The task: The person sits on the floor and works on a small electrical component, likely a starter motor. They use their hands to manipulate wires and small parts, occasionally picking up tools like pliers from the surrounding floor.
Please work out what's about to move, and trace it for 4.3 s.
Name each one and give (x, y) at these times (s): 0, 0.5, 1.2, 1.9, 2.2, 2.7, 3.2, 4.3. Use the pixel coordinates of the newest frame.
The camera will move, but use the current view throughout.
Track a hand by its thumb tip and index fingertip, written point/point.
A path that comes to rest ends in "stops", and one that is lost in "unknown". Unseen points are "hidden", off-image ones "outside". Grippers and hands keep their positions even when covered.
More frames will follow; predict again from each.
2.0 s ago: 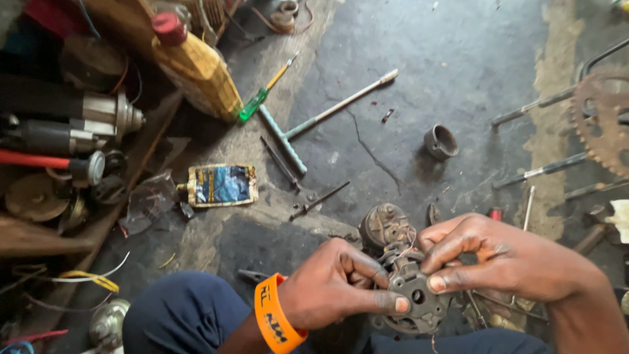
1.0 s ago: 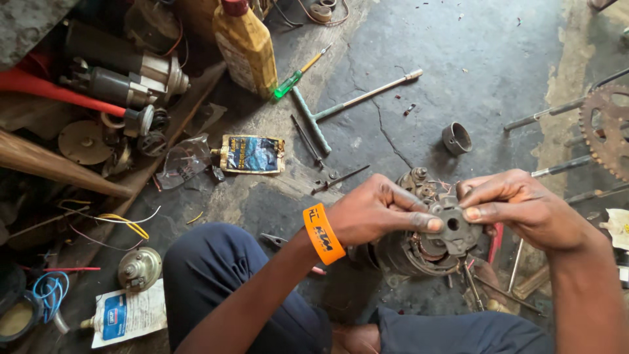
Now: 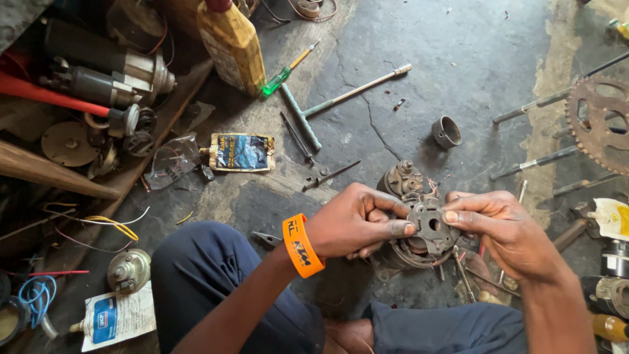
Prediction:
left hand: (410, 230)/(418, 226) (407, 238)/(410, 226) (406, 241)/(417, 232) (396, 229)/(403, 229) (398, 232)/(406, 230) (398, 231)/(405, 231) (395, 227)/(404, 227) (401, 224)/(403, 231)
right hand: (454, 218)/(441, 221) (459, 215)/(445, 217) (451, 229)/(443, 238) (443, 225)/(437, 235) (443, 223)/(438, 237) (449, 217)/(439, 230) (456, 221)/(436, 225) (440, 230)/(429, 233)

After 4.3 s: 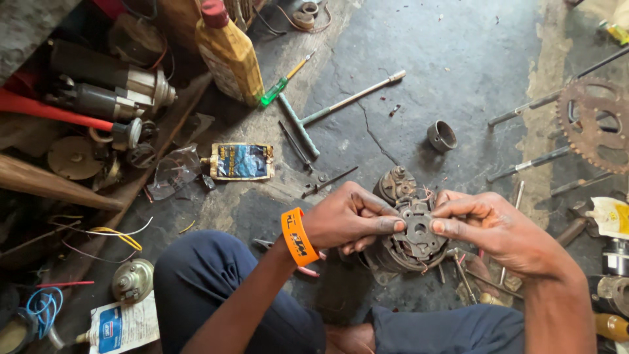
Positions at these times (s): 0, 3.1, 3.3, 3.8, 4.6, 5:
round metal brush holder plate: (420, 230) hidden hidden (417, 263) (416, 266) (426, 259)
right hand: (438, 230)/(428, 234) (457, 271)/(461, 290) (454, 276)/(465, 286) (434, 277)/(438, 277) (436, 280)/(439, 277) (441, 271)/(445, 269)

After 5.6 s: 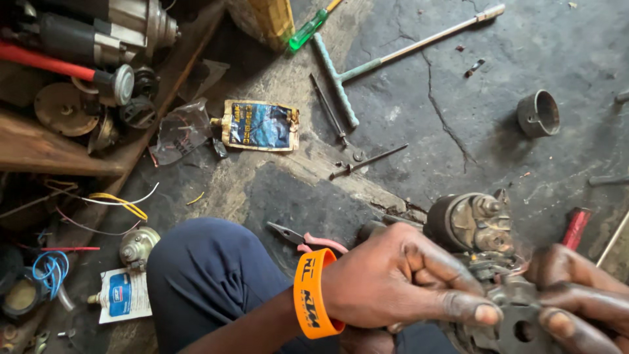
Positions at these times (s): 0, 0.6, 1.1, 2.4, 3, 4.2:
round metal brush holder plate: (519, 325) (530, 325) (512, 327) (519, 323) (493, 318) (534, 341)
thin copper wire: (530, 254) (530, 254) (530, 254) (530, 254) (530, 254) (565, 255)
left hand: (478, 320)/(480, 317) (486, 313)/(491, 305) (482, 327)/(476, 312) (439, 320)/(458, 326) (433, 322)/(453, 312) (458, 347)/(482, 323)
right hand: (540, 310)/(531, 311) (549, 313)/(553, 314) (539, 320)/(537, 323) (538, 337)/(544, 343) (524, 310)/(533, 313) outside/(544, 320)

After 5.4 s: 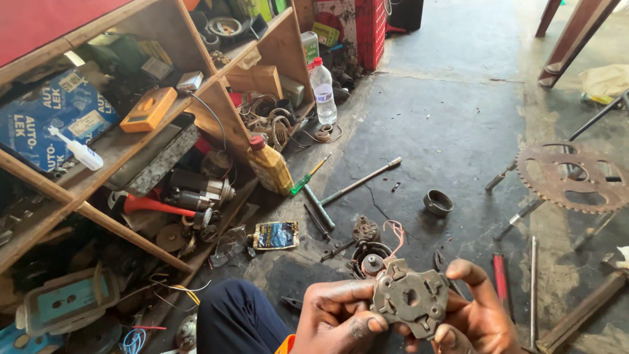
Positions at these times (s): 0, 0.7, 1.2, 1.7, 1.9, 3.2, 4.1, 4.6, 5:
round metal brush holder plate: (411, 297) (415, 263) (392, 265) (380, 263) (382, 266) (384, 264) stops
thin copper wire: (396, 235) (391, 219) (379, 228) hidden hidden (383, 233) stops
left hand: (379, 318)/(394, 291) (397, 288)/(404, 261) (373, 280)/(382, 266) (359, 273)/(372, 265) (362, 274)/(372, 268) (365, 264)/(370, 267) (362, 259)/(371, 263) stops
right hand: (443, 331)/(446, 268) (445, 293)/(442, 245) (428, 257)/(406, 244) (400, 257)/(395, 259) (401, 259)/(397, 259) (402, 264)/(394, 253) (407, 260)/(399, 252) stops

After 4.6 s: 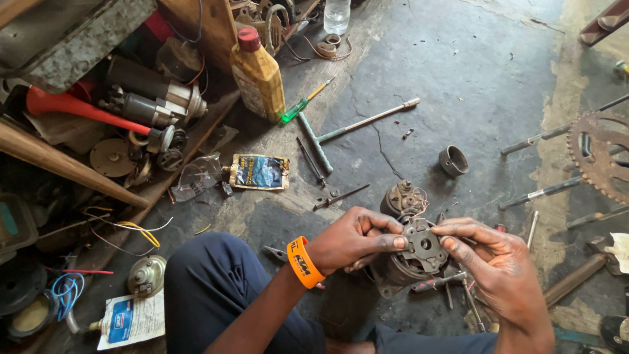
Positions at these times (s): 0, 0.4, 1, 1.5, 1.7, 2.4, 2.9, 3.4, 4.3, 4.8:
round metal brush holder plate: (425, 245) (425, 245) (425, 243) (426, 244) (424, 244) (443, 260) hidden hidden (444, 298) (422, 249)
thin copper wire: (421, 206) (421, 206) (421, 206) (421, 206) (421, 206) (421, 217) (470, 306) hidden hidden hidden
left hand: (400, 243)/(406, 241) (399, 244)/(408, 240) (398, 242)/(407, 239) (401, 246)/(404, 248) (400, 245)/(404, 247) (417, 287)/(423, 269) outside outside (427, 328)/(422, 326) (431, 311)/(431, 286)
right hand: (449, 245)/(438, 232) (449, 245)/(438, 233) (448, 243)/(436, 232) (448, 248)/(438, 235) (447, 248)/(437, 234) (450, 264)/(446, 248) (495, 298)/(488, 270) (571, 309)/(555, 279) (499, 275)/(474, 272) (490, 270)/(475, 266)

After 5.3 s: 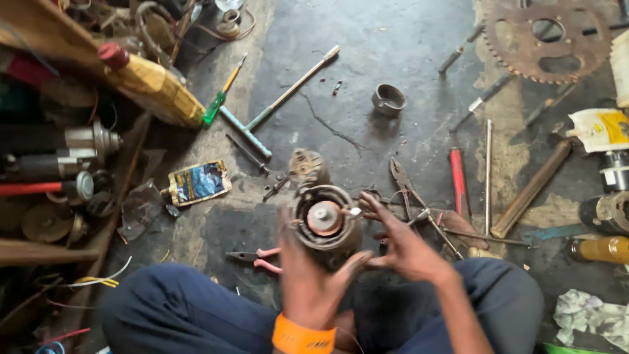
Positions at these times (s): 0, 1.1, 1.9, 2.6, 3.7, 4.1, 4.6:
round metal brush holder plate: (369, 202) (369, 202) (369, 202) (369, 202) (369, 202) (382, 206) (379, 244)
open starter motor with solenoid: (322, 216) (287, 199) stops
left hand: (361, 257)/(284, 210) (217, 266)/(203, 215) (234, 294)/(182, 267) (366, 239)/(360, 233) (365, 228)/(354, 207) (374, 202)/(367, 183) (384, 244)/(372, 231)
right hand: (366, 260)/(367, 195) (350, 279)/(362, 244) (484, 246)/(524, 230) (378, 217)/(380, 196) (382, 216)/(382, 199) (407, 200)/(409, 188) (421, 222)/(423, 210)

